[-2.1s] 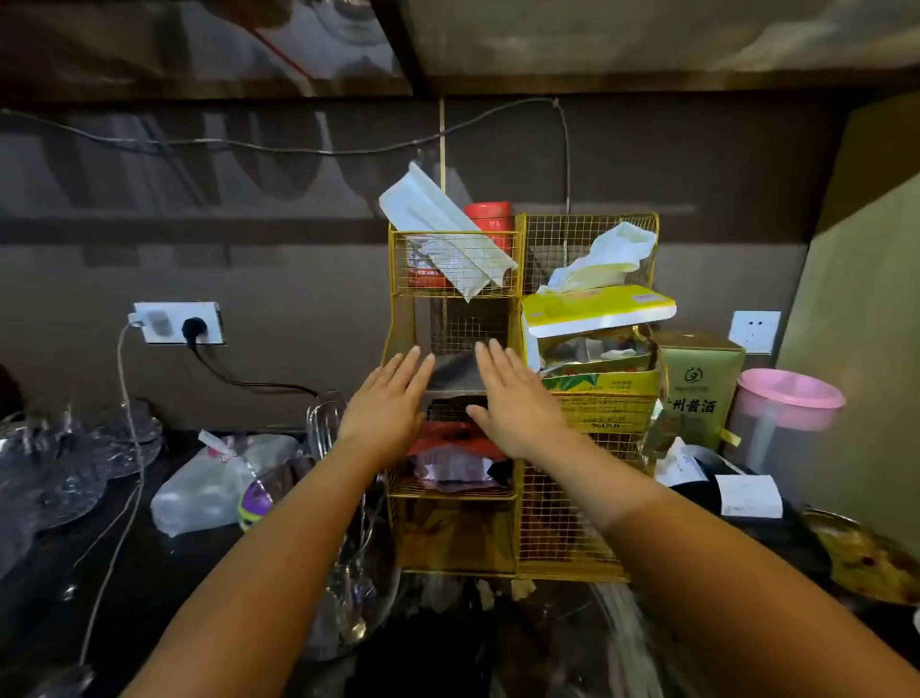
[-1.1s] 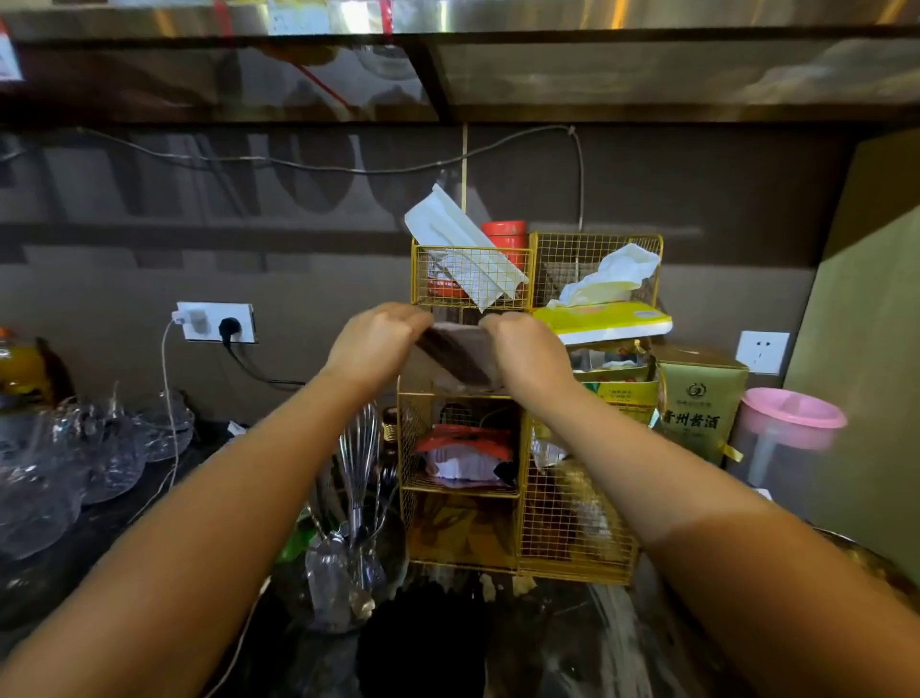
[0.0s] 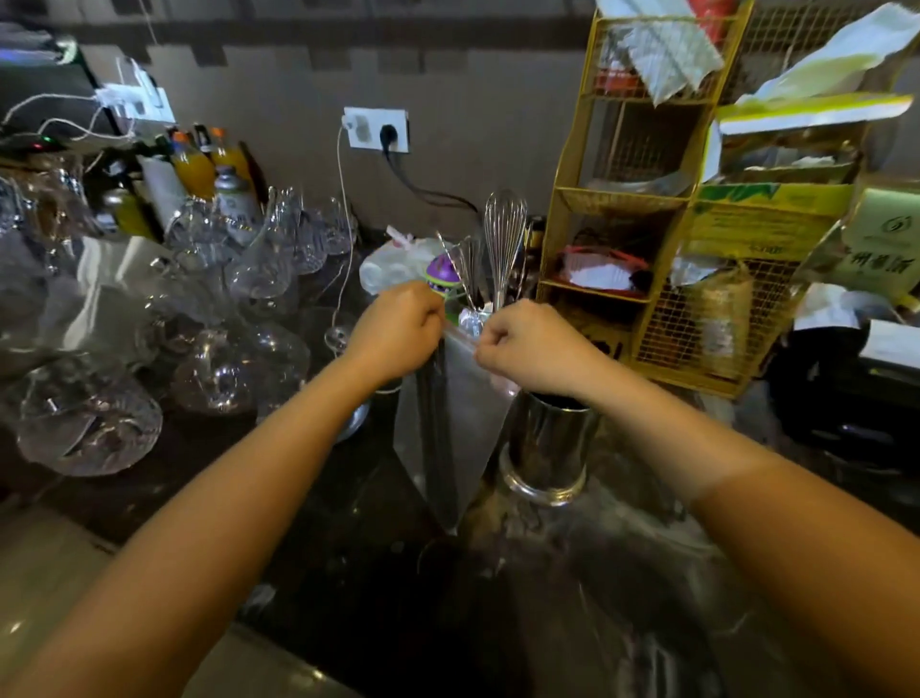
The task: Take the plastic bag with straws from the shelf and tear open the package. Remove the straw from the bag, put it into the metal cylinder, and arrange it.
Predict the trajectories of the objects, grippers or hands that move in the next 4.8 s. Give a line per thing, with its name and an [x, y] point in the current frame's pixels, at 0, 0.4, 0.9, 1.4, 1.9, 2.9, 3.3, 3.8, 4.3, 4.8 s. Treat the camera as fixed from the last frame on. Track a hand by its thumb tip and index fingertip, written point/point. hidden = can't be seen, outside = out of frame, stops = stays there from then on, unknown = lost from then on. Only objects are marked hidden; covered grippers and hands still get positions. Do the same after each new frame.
clear plastic zip bag: [451, 425] [459, 476] [455, 465] [462, 476] [484, 467] [483, 438] [484, 400] [459, 376] [539, 348] [558, 266]
bunch of black straws: [434, 417] [449, 476] [449, 479] [452, 489] [478, 481] [475, 428] [476, 393] [485, 375] [545, 348] [567, 252]
left hand: [430, 315]/[432, 325] [451, 379]/[463, 391] [472, 390]/[469, 424] [478, 401]/[482, 433] [482, 401]/[480, 423] [449, 410]/[444, 425] [415, 380]/[416, 380] [444, 306]/[469, 309] [592, 270]/[617, 282] [508, 182]/[501, 168]
right hand: [481, 348]/[487, 370] [471, 430]/[483, 449] [461, 419]/[478, 436] [447, 434]/[471, 442] [463, 401]/[481, 426] [514, 410]/[534, 428] [550, 390]/[571, 410] [528, 380]/[532, 387] [587, 280]/[496, 318] [606, 257]/[553, 223]

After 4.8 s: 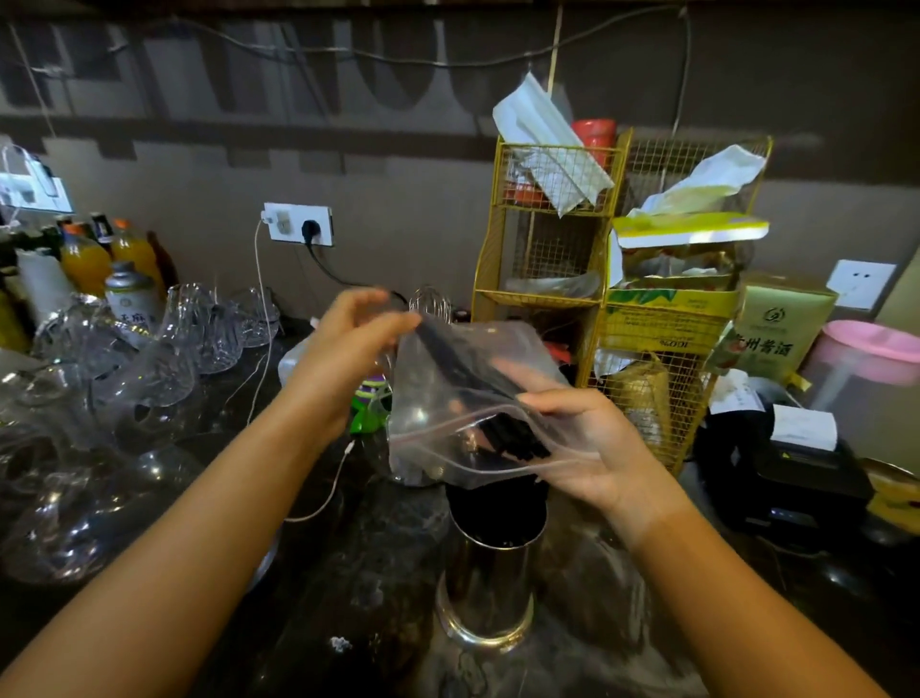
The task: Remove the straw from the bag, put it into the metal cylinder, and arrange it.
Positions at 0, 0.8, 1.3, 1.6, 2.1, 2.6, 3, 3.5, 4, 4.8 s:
clear plastic zip bag: [474, 403] [522, 349] [522, 368] [521, 363] [533, 284] [461, 160] [286, 382] [333, 633] [352, 659] [387, 639]
bunch of black straws: [482, 391] [501, 346] [495, 411] [497, 437] [492, 490] [492, 490] [492, 490] [492, 490] [492, 490] [450, 419]
left hand: [416, 314]/[409, 296] [493, 377]/[501, 341] [488, 409]/[504, 368] [490, 393]/[504, 359] [493, 303]/[511, 297] [414, 211]/[428, 201] [273, 361]/[278, 383] [303, 624]/[292, 629] [331, 654]/[327, 604] [429, 439]/[425, 392]
right hand: [521, 408]/[467, 353] [517, 396]/[517, 345] [510, 417]/[509, 370] [520, 404]/[511, 375] [537, 321]/[527, 310] [477, 228]/[465, 215] [345, 361]/[338, 372] [379, 606]/[393, 576] [371, 681]/[400, 614] [441, 437]/[457, 360]

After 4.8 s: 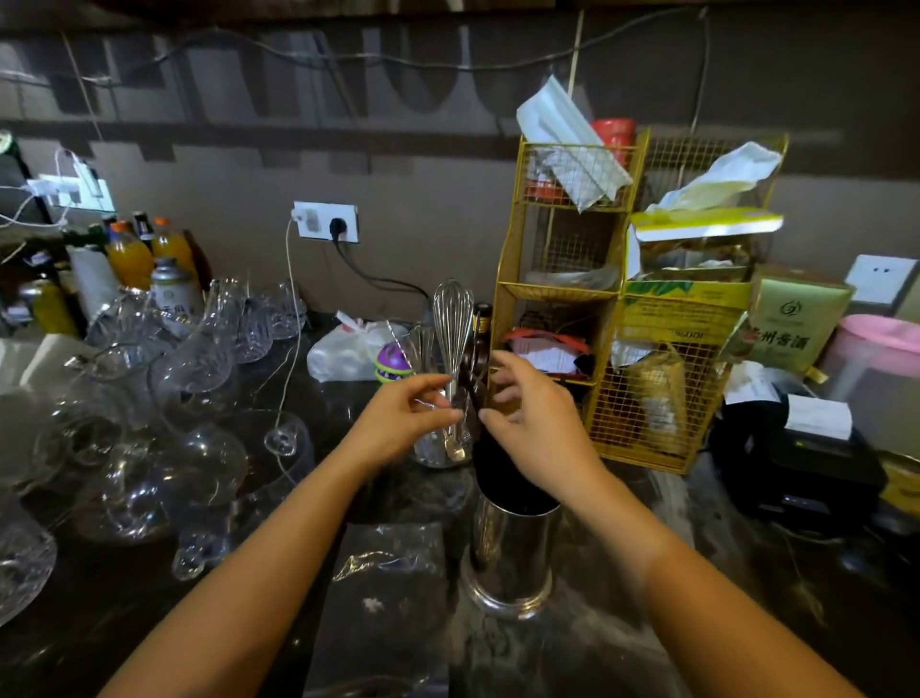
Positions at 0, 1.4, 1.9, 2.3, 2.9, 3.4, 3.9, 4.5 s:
bunch of black straws: [479, 396] [589, 268] [513, 294] [519, 263] [522, 398] [508, 449] [536, 456] [536, 456]
left hand: [459, 414]/[455, 372] [520, 307]/[527, 336] [494, 270]/[504, 262] [512, 246]/[525, 239] [526, 427]/[530, 428] [511, 455]/[510, 452] [542, 417]/[541, 399] [572, 431]/[553, 427]
right hand: [472, 409]/[486, 341] [591, 256]/[591, 264] [558, 335]/[555, 335] [571, 312]/[580, 297] [510, 376]/[500, 332] [508, 448]/[494, 436] [591, 367]/[578, 349] [560, 429]/[555, 434]

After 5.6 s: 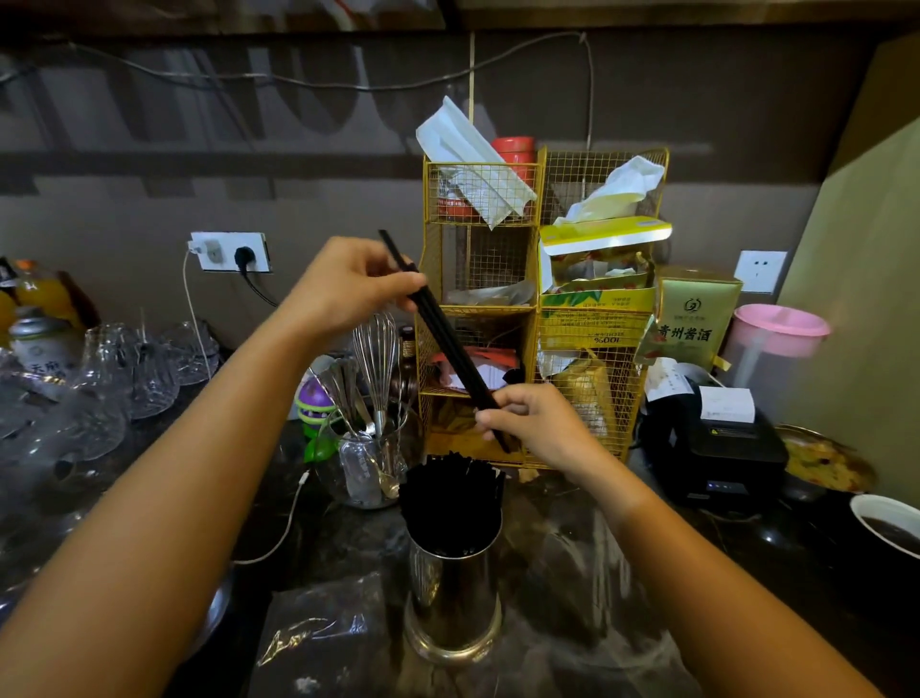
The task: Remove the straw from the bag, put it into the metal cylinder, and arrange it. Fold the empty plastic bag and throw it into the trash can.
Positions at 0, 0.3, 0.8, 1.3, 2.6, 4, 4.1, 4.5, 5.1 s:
clear plastic zip bag: [323, 640] [323, 640] [323, 640] [323, 640] [323, 640] [323, 640] [323, 640] [323, 640] outside
few black straws: [453, 350] [432, 355] [500, 352] [506, 360] [469, 438] hidden hidden hidden hidden
left hand: [423, 280]/[427, 283] [362, 331]/[363, 332] [434, 388]/[427, 390] [472, 364]/[485, 318] [475, 452]/[479, 447] [360, 490]/[343, 429] [322, 543]/[316, 464] outside/[234, 657] outside
right hand: [476, 416]/[472, 421] [511, 383]/[501, 365] [559, 316]/[564, 305] [515, 307]/[515, 300] [452, 421]/[447, 421] [341, 502]/[357, 423] [311, 541]/[329, 454] outside/[361, 623] outside

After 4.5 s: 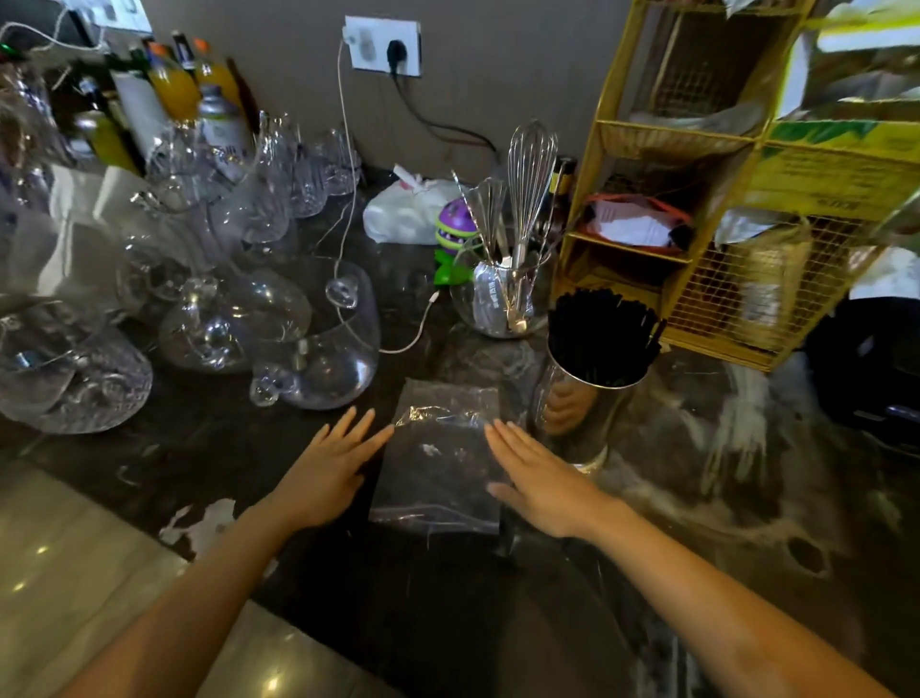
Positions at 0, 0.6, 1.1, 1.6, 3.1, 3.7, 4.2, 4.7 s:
clear plastic zip bag: [440, 455] [442, 438] [449, 454] [458, 451] [452, 474] [455, 480] [468, 473] [620, 537]
left hand: [360, 471]/[384, 410] [396, 474]/[426, 477] [406, 443]/[405, 464] [413, 477]/[427, 454] [432, 466]/[439, 445] [429, 475]/[445, 462] [443, 460]/[450, 458] [571, 528]/[579, 530]
right hand: [484, 481]/[485, 418] [484, 488]/[471, 476] [490, 456]/[490, 438] [495, 453]/[487, 464] [476, 463]/[482, 445] [471, 480]/[483, 476] [484, 471]/[490, 474] [651, 519]/[646, 522]

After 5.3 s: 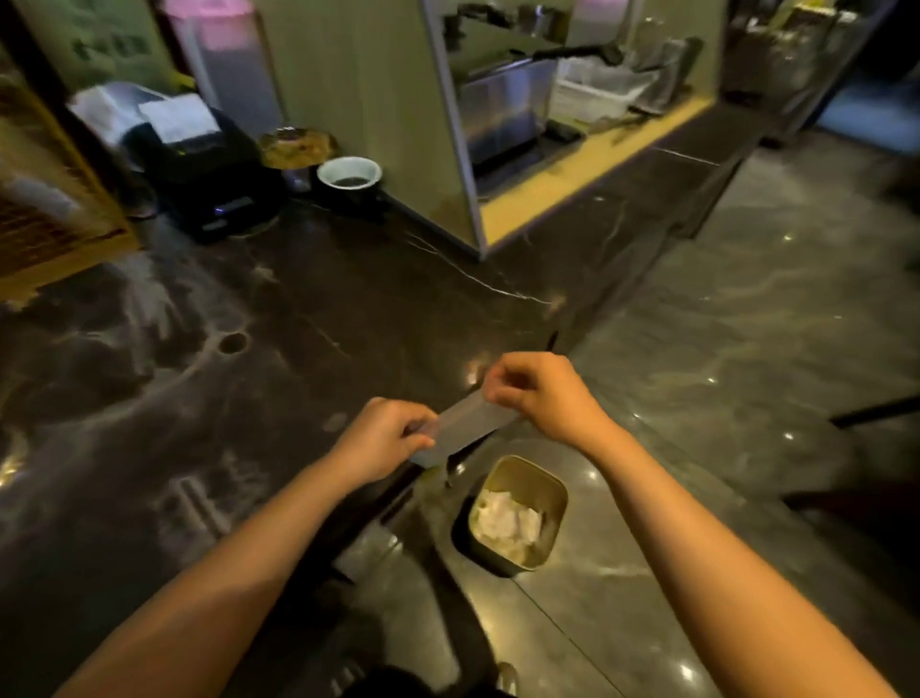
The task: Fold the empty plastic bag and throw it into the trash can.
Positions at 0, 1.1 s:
left hand: [431, 440]/[438, 423] [492, 520]/[489, 494]
right hand: [489, 396]/[481, 395] [505, 521]/[500, 518]

